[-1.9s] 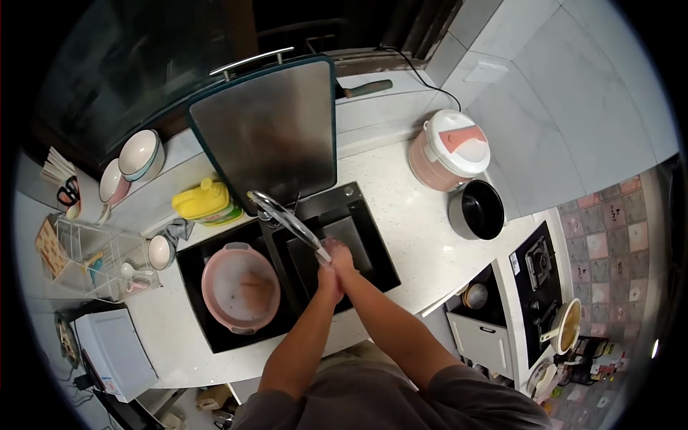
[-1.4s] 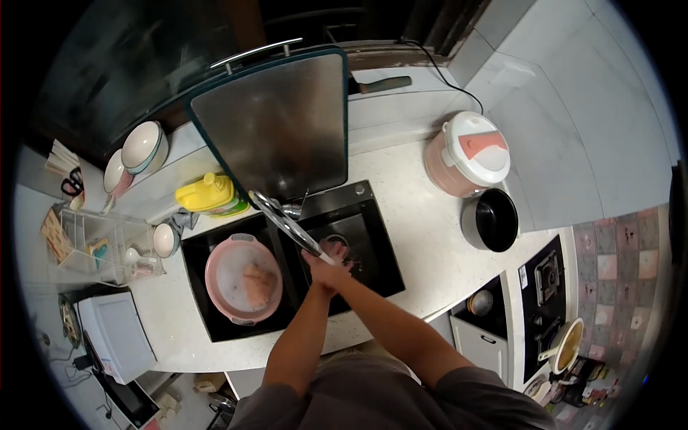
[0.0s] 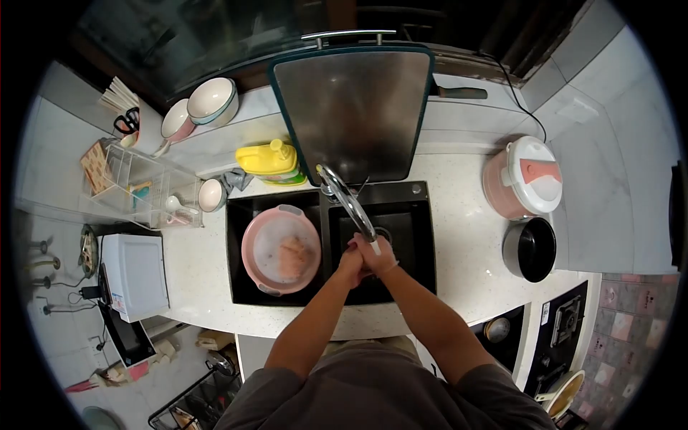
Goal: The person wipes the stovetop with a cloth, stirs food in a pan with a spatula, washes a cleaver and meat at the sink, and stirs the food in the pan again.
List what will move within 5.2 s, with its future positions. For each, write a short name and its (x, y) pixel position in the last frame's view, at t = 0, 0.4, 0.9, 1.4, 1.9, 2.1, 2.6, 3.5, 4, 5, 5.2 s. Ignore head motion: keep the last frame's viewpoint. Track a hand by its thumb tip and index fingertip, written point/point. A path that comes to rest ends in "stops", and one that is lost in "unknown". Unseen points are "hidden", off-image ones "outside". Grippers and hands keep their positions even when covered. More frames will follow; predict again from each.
steel cleaver with dark handle: (439, 90) (439, 90) (439, 90) (439, 90) (439, 90) (439, 90) (439, 90) (476, 97) (456, 213) (375, 248) (378, 249)
left hand: (364, 237)/(372, 243) (375, 227)/(388, 234) (380, 239)/(379, 240) (370, 250)/(366, 243) (352, 256)/(357, 242) (338, 262)/(337, 245) (285, 270)/(280, 261) (316, 269)/(316, 258) (336, 233)/(339, 211) (363, 208)/(363, 189) (360, 215)/(365, 192)
right hand: (356, 240)/(356, 245) (374, 251)/(372, 245) (370, 190)/(374, 179) (435, 145)/(429, 133) (421, 181)/(413, 162) (421, 177)/(412, 157) (419, 181)/(417, 175) (512, 125)/(515, 114) (471, 250)/(464, 257) (386, 260)/(382, 267) (382, 262)/(385, 268)

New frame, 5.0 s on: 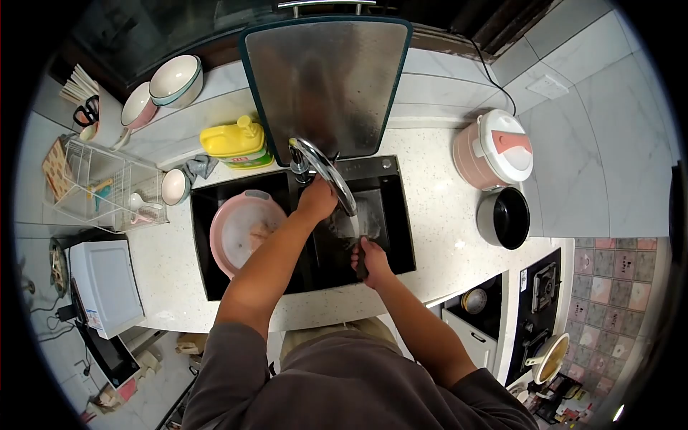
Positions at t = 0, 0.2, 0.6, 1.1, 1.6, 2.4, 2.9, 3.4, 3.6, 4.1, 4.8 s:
steel cleaver with dark handle: (350, 226) (353, 227) (356, 232) (371, 231) (370, 237) (376, 237) (372, 235) (372, 244) (374, 246) (383, 244) (337, 270)
chrome faucet lever: (326, 174) (324, 173) (325, 172) (335, 160) stops
left hand: (336, 184)/(334, 165) (333, 192)/(336, 168) (330, 190)/(335, 174) (336, 240)/(335, 241) (360, 246)/(359, 250) (364, 248)/(363, 248) (364, 246)/(359, 250) (359, 221)/(356, 224) (358, 209)/(357, 215) (344, 191)/(338, 180) (295, 235)/(298, 227)
right hand: (363, 236)/(359, 244) (359, 240)/(362, 246) (376, 270)/(381, 257) (392, 262)/(380, 262) (394, 268)/(379, 268) (400, 269)/(385, 269) (397, 266)/(381, 266) (400, 274)/(384, 276) (402, 276)/(386, 278) (406, 272)/(396, 275) (362, 296)/(352, 300)

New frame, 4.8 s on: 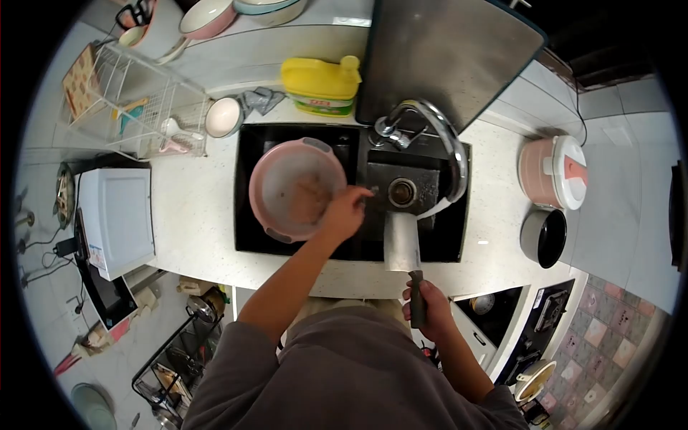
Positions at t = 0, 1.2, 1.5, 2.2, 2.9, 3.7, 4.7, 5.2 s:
steel cleaver with dark handle: (403, 249) (275, 197) (283, 189) (281, 203) (290, 203) (320, 204) (437, 214) (416, 203)
pinkish dishcloth: (308, 200) (305, 199) (280, 209) (287, 210) (290, 199) (315, 189) stops
left hand: (362, 200)/(368, 193) (273, 214)/(277, 217) (276, 214)/(281, 220) (272, 215)/(280, 222) (294, 230)/(288, 221) (302, 249)/(295, 230) (422, 239)/(416, 230) (416, 207)/(417, 221)
right hand: (424, 282)/(410, 283) (306, 205)/(311, 197) (283, 207)/(285, 200) (292, 220)/(293, 215) (287, 207)/(289, 202) (354, 193)/(348, 192) (429, 223)/(426, 219) (417, 223)/(416, 221)

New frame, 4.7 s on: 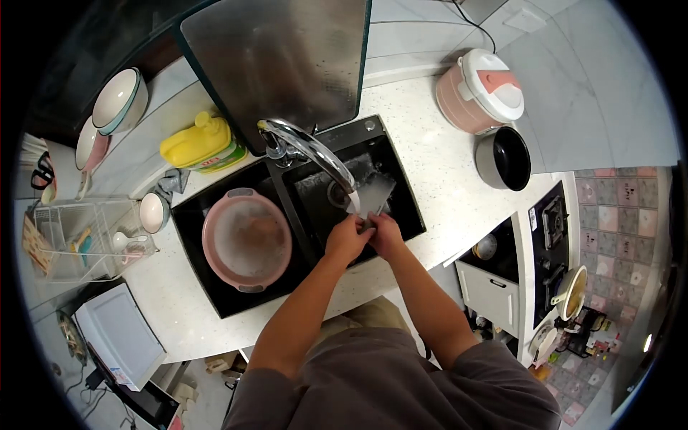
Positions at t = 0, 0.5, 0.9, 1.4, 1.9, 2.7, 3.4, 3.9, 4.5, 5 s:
steel cleaver with dark handle: (374, 199) (346, 200) (380, 218) (318, 223) (350, 210) (357, 215) (401, 179) (355, 205) (369, 182) (475, 155)
left hand: (370, 231)/(361, 225) (348, 204)/(357, 216) (350, 210)/(355, 209) (290, 233)/(285, 232) (315, 216)/(316, 216) (334, 168)/(334, 164) (311, 154)/(310, 135) (317, 161)/(321, 143) (315, 160)/(320, 141) (332, 183)/(337, 165)
right hand: (372, 211)/(368, 209) (356, 219)/(356, 217) (401, 249)/(390, 235) (346, 204)/(347, 206) (385, 208)/(390, 198) (391, 220)/(385, 228) (455, 192)/(445, 200) (389, 219)/(381, 225) (414, 220)/(404, 220) (492, 175)/(491, 161)

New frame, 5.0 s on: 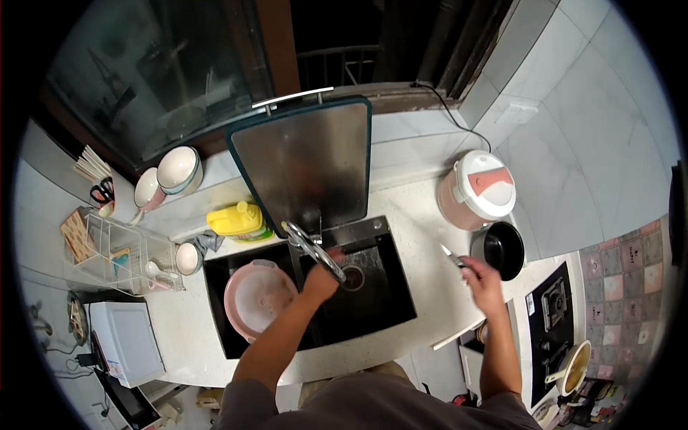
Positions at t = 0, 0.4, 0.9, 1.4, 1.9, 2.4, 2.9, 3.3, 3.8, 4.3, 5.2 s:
steel cleaver with dark handle: (449, 255) (425, 133) (394, 129) (400, 119) (400, 119) (400, 119) (400, 119) hidden hidden hidden hidden
white cabinet door with black handle: (457, 334) (457, 334) (457, 334) (457, 334) (457, 334) (457, 334) (477, 322) (487, 341) (483, 325) stops
left hand: (337, 270)/(342, 257) (356, 307)/(360, 298) (350, 311)/(354, 304) (347, 306)/(348, 306) (363, 339)/(365, 323) (445, 358)/(454, 344) (446, 350)/(450, 335) (469, 376)/(475, 367) (435, 359)/(441, 351) (433, 337)/(440, 328) (418, 324)/(418, 322)
right hand: (461, 271)/(462, 260) (473, 154)/(469, 138) (427, 136)/(420, 124) (354, 296)/(349, 294) (385, 328)/(388, 310) (454, 349)/(453, 344) (444, 359)/(443, 352) (470, 374)/(473, 370) (454, 359)/(457, 355) (441, 336)/(447, 331) (443, 305)/(446, 302)

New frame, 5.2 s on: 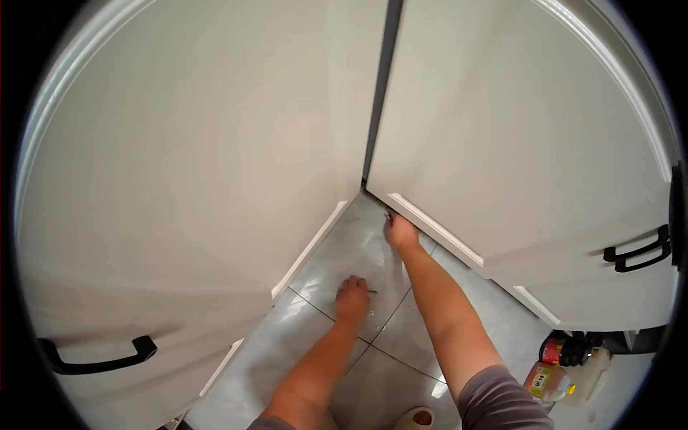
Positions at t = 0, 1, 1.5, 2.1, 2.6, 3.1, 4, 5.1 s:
thin dark vegetable scrap: (369, 290) (334, 420) hidden hidden hidden hidden hidden hidden
small dark vegetable scrap: (388, 216) outside hidden hidden hidden hidden hidden hidden
left hand: (363, 289)/(360, 287) (343, 424)/(332, 411) unknown
right hand: (390, 218)/(392, 208) (330, 394)/(320, 399) unknown

